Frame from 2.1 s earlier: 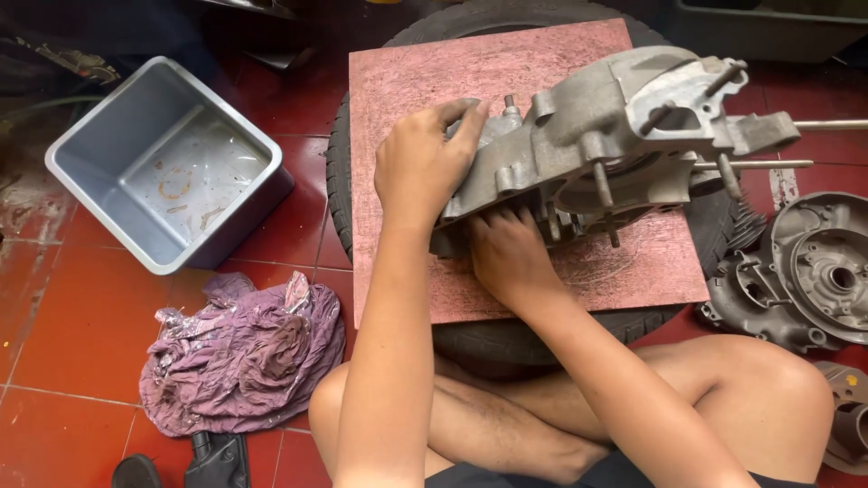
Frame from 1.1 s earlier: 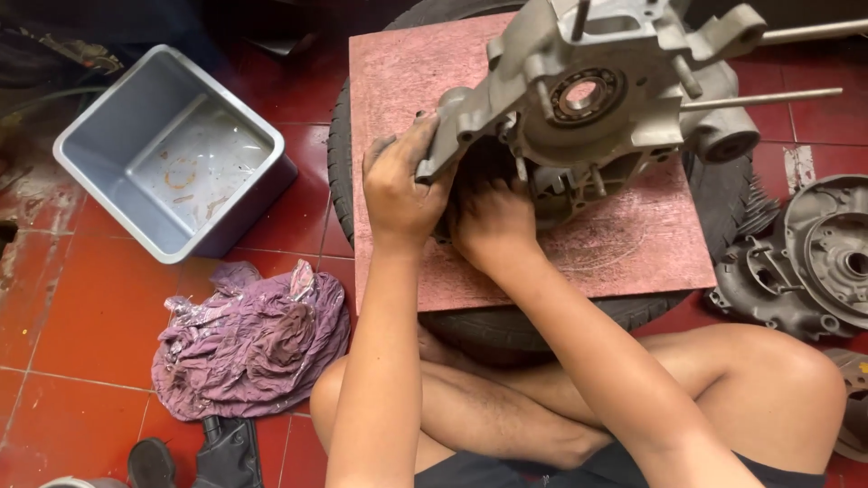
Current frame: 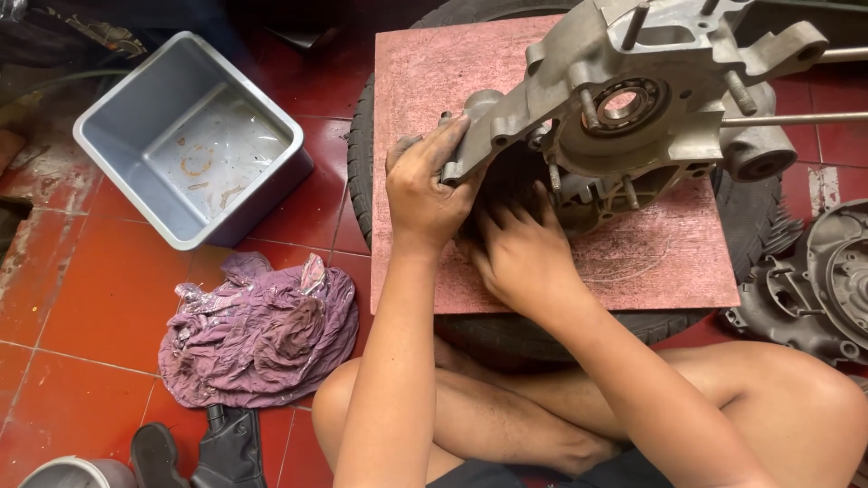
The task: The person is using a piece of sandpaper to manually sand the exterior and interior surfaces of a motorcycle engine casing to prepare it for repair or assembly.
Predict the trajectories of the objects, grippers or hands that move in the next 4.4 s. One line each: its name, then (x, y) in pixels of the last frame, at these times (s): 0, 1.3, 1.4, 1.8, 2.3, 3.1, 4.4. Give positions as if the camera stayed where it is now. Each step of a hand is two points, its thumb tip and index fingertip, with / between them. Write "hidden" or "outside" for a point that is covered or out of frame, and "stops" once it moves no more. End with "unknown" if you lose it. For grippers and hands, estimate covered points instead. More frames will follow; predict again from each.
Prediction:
brown piece of sandpaper: hidden (515, 207) (495, 218) (500, 208) (486, 215) (482, 223) (475, 220)
right hand: (465, 245)/(477, 205) (505, 232)/(496, 219) (484, 243)/(475, 234) (484, 235)/(479, 225) (471, 248)/(466, 224) (457, 250)/(456, 225) (455, 244)/(450, 220)

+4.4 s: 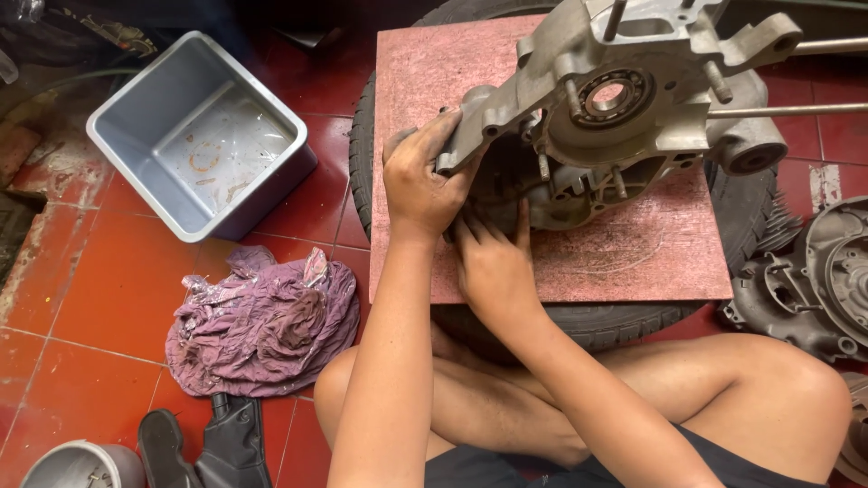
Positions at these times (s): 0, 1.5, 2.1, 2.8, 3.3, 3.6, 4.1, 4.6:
brown piece of sandpaper: (475, 214) (458, 216) (454, 207) (452, 217) (469, 222) (462, 227) (467, 212) (477, 223)
left hand: (485, 149)/(462, 117) (456, 145)/(468, 111) (454, 149)/(466, 113) (454, 150)/(464, 113) (452, 148)/(462, 114) (453, 148)/(462, 114) (448, 144)/(465, 113) (443, 145)/(455, 119)
right hand: (455, 238)/(450, 213) (445, 242)/(437, 212) (445, 216)/(433, 204) (462, 238)/(439, 218) (474, 245)/(455, 236) (471, 250)/(447, 234) (469, 237)/(450, 219) (480, 243)/(465, 229)

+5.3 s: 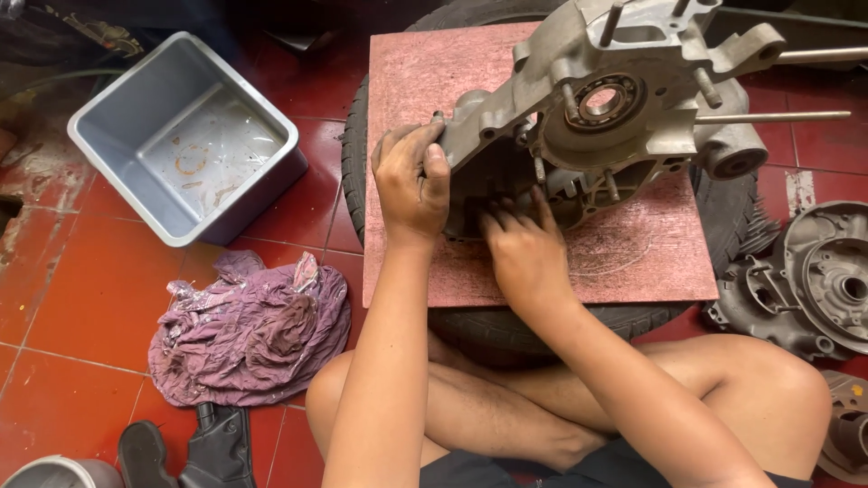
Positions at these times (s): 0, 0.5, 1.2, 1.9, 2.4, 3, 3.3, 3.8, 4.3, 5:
grey metal engine casing with studs: (576, 122) (577, 123) (577, 121) (579, 121) (578, 135) (577, 138) (571, 136) (590, 159) (557, 168) (571, 170)
brown piece of sandpaper: (491, 209) (485, 219) (472, 227) (499, 223) (521, 229) (538, 255) (639, 251) (652, 241) (646, 172) (578, 307)
left hand: (436, 148)/(446, 125) (436, 150)/(446, 127) (437, 147)/(445, 126) (494, 173)/(445, 128) (479, 165)/(453, 128) (477, 166)/(455, 125) (451, 186)/(449, 119) (469, 230)/(455, 164) (566, 308)/(477, 255) (534, 324)/(482, 309)
right hand: (496, 227)/(482, 215) (488, 247)/(474, 233) (476, 255)/(454, 239) (506, 247)/(484, 231) (542, 254)/(520, 231) (546, 270)/(533, 262) (660, 260)/(659, 247) (659, 230)/(653, 226) (651, 153)/(638, 143) (587, 286)/(568, 278)

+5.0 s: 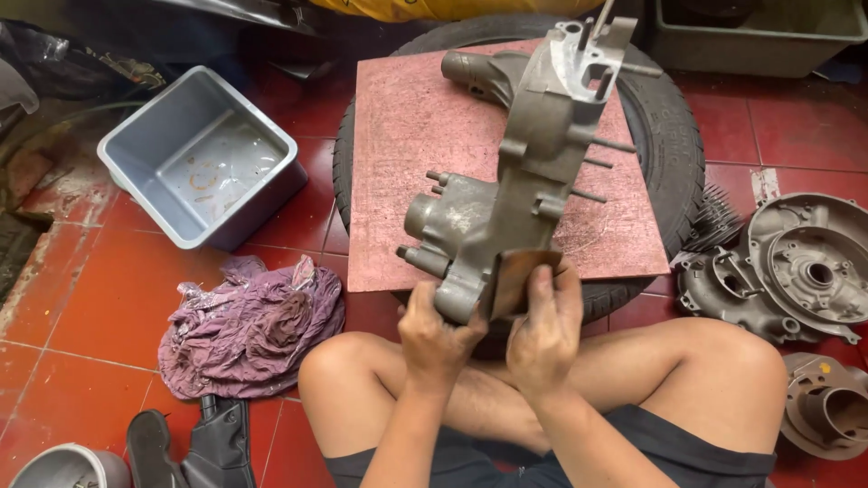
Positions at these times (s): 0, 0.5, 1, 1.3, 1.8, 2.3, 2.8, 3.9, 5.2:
grey metal engine casing with studs: (522, 165) (581, 142) (569, 152) (559, 156) (563, 138) (568, 132) (566, 134) (548, 134) (558, 136)
brown piece of sandpaper: (522, 281) (614, 208) (587, 220) (591, 211) (592, 181) (574, 235) (534, 268) (551, 239) (562, 177)
left hand: (494, 303)/(449, 292) (573, 300)/(519, 290) (476, 192)/(481, 183) (460, 207)/(466, 195) (462, 199)/(466, 183) (481, 233)/(455, 201) (490, 263)/(492, 223) (543, 148)/(539, 165) (516, 148)/(532, 176)
right hand: (529, 261)/(514, 257) (632, 192)/(619, 210) (605, 207)/(589, 223) (609, 194)/(597, 216) (612, 168)/(604, 194) (584, 235)/(582, 231) (545, 286)/(527, 259) (500, 325)/(522, 246) (480, 274)/(548, 190)

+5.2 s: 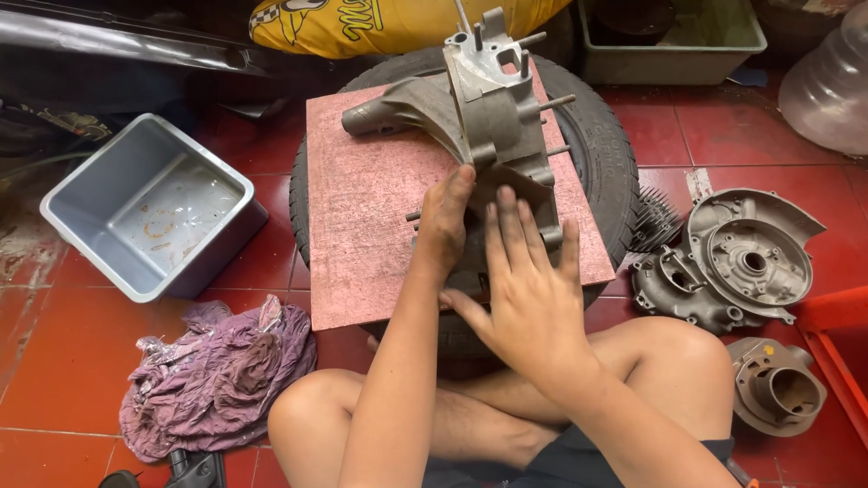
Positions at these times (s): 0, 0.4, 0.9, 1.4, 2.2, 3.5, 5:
brown piece of sandpaper: (510, 197) (509, 201) (504, 226) (507, 191) (505, 182) (508, 176) (506, 233)
left hand: (464, 174)/(484, 197) (459, 169)/(493, 173) (482, 183)/(475, 168) (478, 176)/(471, 162) (483, 177)/(488, 169) (485, 174)/(487, 188) (483, 174)/(489, 174)
right hand: (445, 294)/(499, 210) (446, 297)/(499, 212) (470, 325)/(499, 239) (459, 285)/(495, 198) (455, 279)/(492, 195) (457, 280)/(494, 191) (462, 332)/(504, 248)

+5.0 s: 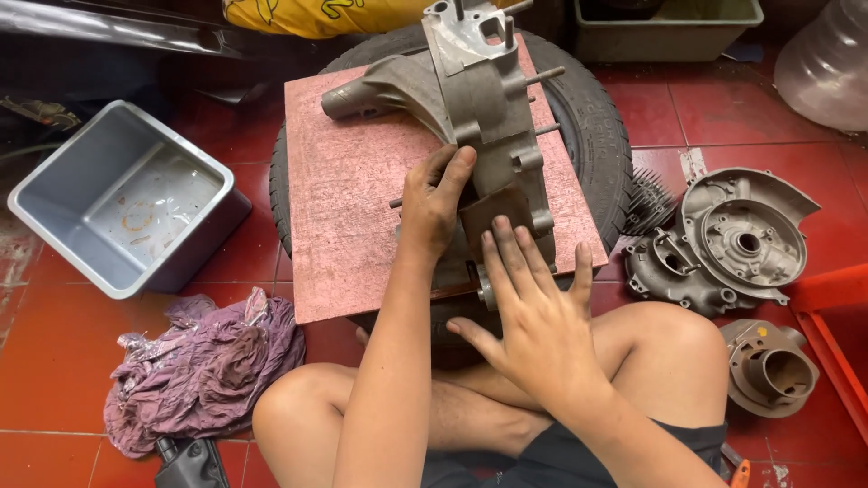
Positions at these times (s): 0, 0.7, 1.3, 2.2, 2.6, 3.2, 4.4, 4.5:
brown piece of sandpaper: (495, 220) (489, 209) (495, 190) (494, 171) (488, 195) (490, 173) (495, 190) (485, 166)
left hand: (469, 157)/(476, 157) (454, 150)/(464, 141) (455, 148)/(465, 138) (453, 150)/(465, 136) (450, 148)/(465, 136) (468, 147)/(475, 166) (443, 147)/(469, 140) (442, 145)/(470, 163)
right hand: (452, 324)/(493, 236) (446, 308)/(488, 216) (437, 291)/(486, 197) (443, 261)/(488, 165) (439, 286)/(477, 195) (441, 254)/(473, 167) (434, 289)/(495, 197) (435, 275)/(491, 183)

